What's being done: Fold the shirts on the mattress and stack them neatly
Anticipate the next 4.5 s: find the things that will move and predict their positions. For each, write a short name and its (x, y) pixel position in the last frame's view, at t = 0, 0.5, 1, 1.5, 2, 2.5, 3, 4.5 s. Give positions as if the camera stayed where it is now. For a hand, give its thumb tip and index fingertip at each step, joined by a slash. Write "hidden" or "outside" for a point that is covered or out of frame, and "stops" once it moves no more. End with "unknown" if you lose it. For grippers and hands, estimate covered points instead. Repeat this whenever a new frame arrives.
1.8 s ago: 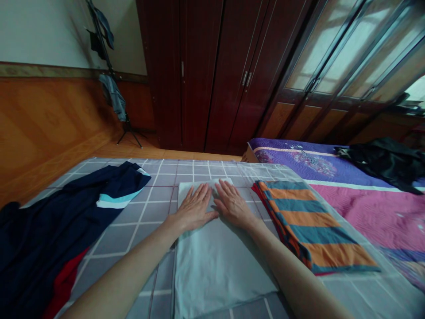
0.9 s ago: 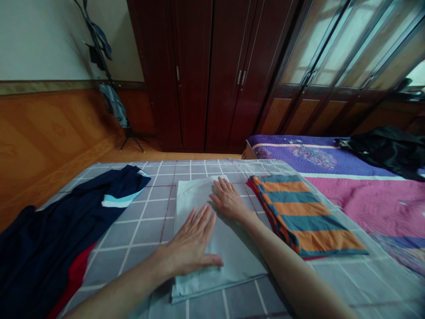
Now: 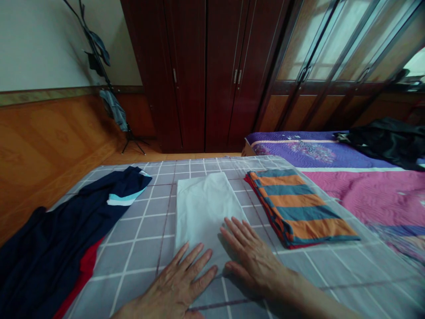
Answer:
folded light gray shirt: (209, 218) (209, 218) (209, 225) (215, 228) (274, 233) (335, 190) (314, 200) (294, 200)
left hand: outside/(217, 274) (178, 195)/(179, 186) (186, 186)/(182, 185) (195, 188)/(192, 185) (217, 181)/(213, 177) (267, 148)/(264, 146) (294, 255)/(306, 232) (294, 251)/(295, 246)
right hand: (232, 263)/(224, 230) (255, 239)/(255, 234) (254, 246)/(260, 252) (249, 246)/(242, 243) (314, 250)/(283, 220) (402, 208)/(371, 188) (349, 223)/(334, 213) unknown

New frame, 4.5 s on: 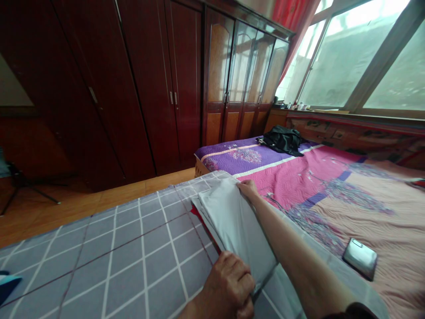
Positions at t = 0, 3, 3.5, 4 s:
folded light gray shirt: (236, 226) (209, 207) stops
left hand: (249, 295)/(248, 288) outside outside outside

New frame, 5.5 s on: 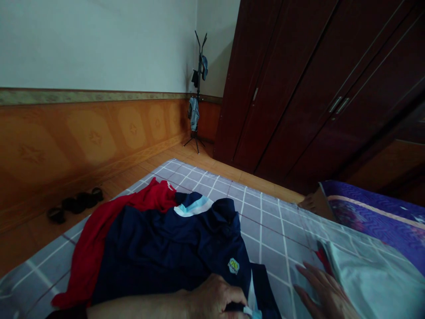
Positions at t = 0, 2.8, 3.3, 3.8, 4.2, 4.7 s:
navy shirt with white and blue trim: (179, 253) (335, 151) (280, 223) (243, 271) (235, 254) (237, 244)
left hand: outside/(246, 314) (210, 64)/(212, 88) unknown

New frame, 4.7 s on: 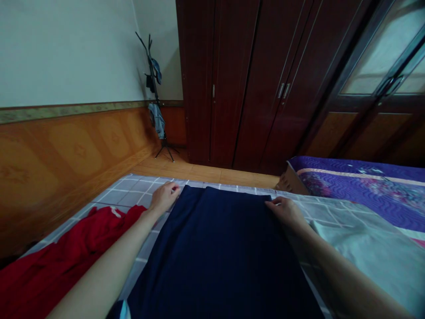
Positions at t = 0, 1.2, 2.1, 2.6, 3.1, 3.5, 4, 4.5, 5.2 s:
navy shirt with white and blue trim: (219, 261) (218, 260) (214, 256) (210, 254) (210, 254) (210, 253) (216, 255) stops
left hand: (178, 189)/(177, 189) (175, 183)/(174, 183) (175, 190)/(175, 184) (175, 190)/(175, 184) (176, 189)/(175, 184) (176, 189)/(174, 183) (176, 188)/(176, 180) (175, 187)/(177, 183) (177, 189)/(181, 180)
right hand: (267, 203)/(270, 207) (279, 201)/(278, 203) (270, 198)/(269, 205) (252, 219)/(249, 216) (248, 212)/(248, 212) (246, 211)/(245, 212) (283, 197)/(283, 200) (277, 198)/(277, 201) (260, 205)/(261, 195)

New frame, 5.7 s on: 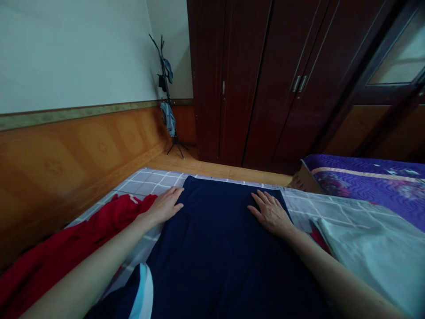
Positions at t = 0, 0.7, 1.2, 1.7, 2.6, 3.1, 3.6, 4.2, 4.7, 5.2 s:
navy shirt with white and blue trim: (226, 253) (222, 271) (219, 291) (218, 291) (222, 307) (212, 313) (214, 312) (219, 306) (223, 309) outside
left hand: (182, 204)/(186, 191) (131, 275)/(129, 277) (130, 275)/(141, 261) (136, 312)/(140, 311) (92, 305)/(88, 306) outside/(111, 301) outside (92, 307)/(114, 276) outside (118, 312)/(116, 310)
right hand: (249, 207)/(253, 194) (252, 206)/(252, 197) outside/(273, 277) outside outside outside outside outside outside outside

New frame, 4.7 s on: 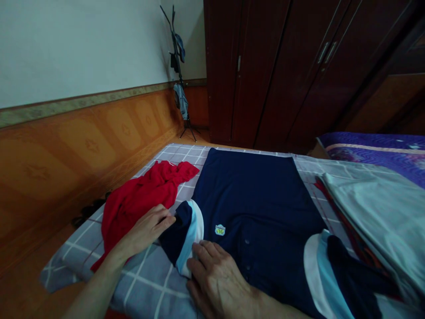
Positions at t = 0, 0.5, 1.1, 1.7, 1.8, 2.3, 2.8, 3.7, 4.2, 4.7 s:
navy shirt with white and blue trim: (251, 214) (258, 219) (260, 215) (253, 221) (254, 217) (255, 220) (254, 224) (251, 220) (253, 217) (253, 217)
left hand: (178, 218)/(172, 225) (199, 198)/(193, 203) (206, 204)/(216, 195) (208, 193)/(207, 184) (207, 195)/(207, 183) (203, 197)/(206, 184) (202, 195)/(207, 186) (205, 196)/(213, 189) (226, 222)/(231, 201) (280, 293)/(296, 271)
right hand: (191, 285)/(190, 275) (199, 286)/(201, 279) (226, 247)/(215, 237) (246, 204)/(242, 207) (235, 212)/(240, 219) (223, 273)/(211, 267) (211, 297)/(202, 256) (198, 296)/(191, 276) (199, 312)/(204, 277) (409, 311)/(396, 282)

